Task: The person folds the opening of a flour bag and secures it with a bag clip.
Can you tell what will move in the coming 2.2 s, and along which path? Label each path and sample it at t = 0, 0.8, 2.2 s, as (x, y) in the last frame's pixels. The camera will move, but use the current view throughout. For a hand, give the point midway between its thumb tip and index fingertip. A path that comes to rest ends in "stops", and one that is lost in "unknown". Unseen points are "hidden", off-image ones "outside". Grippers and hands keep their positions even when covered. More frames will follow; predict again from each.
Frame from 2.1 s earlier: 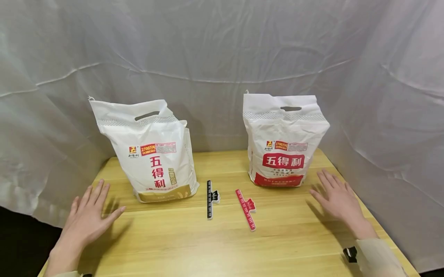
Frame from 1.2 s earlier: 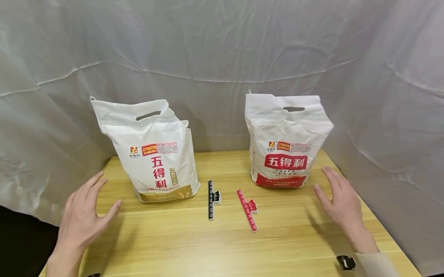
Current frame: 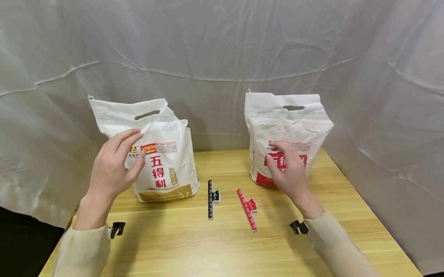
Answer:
left hand: (144, 143) (159, 106) (172, 114)
right hand: (271, 150) (226, 133) (189, 131)

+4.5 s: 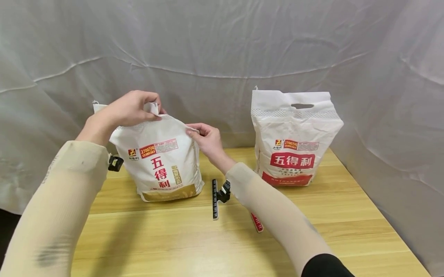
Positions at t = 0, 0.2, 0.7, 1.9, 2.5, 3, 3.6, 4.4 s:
left hand: (160, 117) (161, 117) (160, 120) (166, 125) stops

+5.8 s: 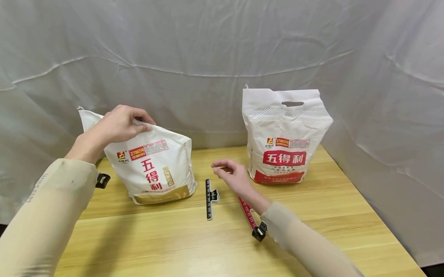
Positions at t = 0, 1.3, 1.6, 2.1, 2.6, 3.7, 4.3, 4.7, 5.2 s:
black piano-key bag clip: (210, 199) (210, 199) (210, 199) (210, 199) (210, 196) (211, 189) (209, 163) (202, 141) (187, 128)
right hand: (215, 167) (215, 193) (215, 195) (216, 194) (215, 195) (216, 182) (218, 162) (211, 140) (195, 126)

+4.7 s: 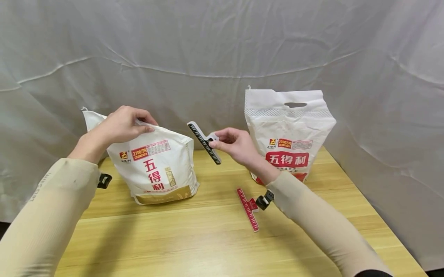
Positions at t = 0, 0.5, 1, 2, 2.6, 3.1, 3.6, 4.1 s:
black piano-key bag clip: (205, 142) (190, 129) (179, 126) (168, 124) (168, 127) (166, 128) stops
left hand: (156, 128) (156, 128) (155, 127) (145, 121) (142, 121) (140, 122) stops
right hand: (213, 141) (197, 127) (184, 120) (170, 117) (169, 120) (167, 122) stops

